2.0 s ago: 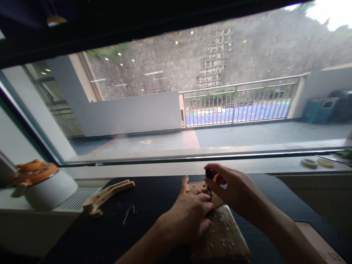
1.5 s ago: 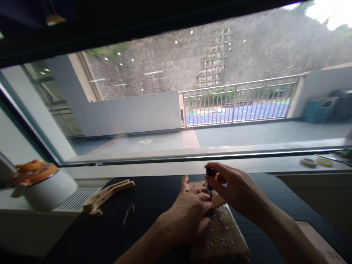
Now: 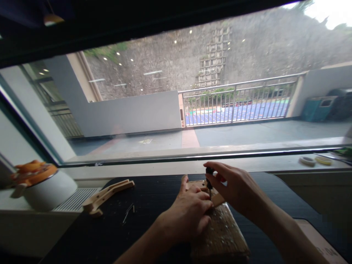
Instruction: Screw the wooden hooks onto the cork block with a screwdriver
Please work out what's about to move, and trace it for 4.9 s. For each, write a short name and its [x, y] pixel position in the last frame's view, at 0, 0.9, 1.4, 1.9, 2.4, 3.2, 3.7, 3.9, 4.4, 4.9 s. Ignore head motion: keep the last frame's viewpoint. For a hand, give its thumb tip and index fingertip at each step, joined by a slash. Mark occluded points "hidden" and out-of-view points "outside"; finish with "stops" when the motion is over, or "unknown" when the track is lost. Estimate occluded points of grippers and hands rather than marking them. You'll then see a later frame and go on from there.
left hand: [212, 220]/[221, 212] [213, 193]/[214, 197] [213, 194]/[212, 200] [213, 194]/[212, 201] [213, 195]/[212, 201] [213, 195]/[214, 200] [213, 195]/[215, 199] [212, 195]/[213, 201] stops

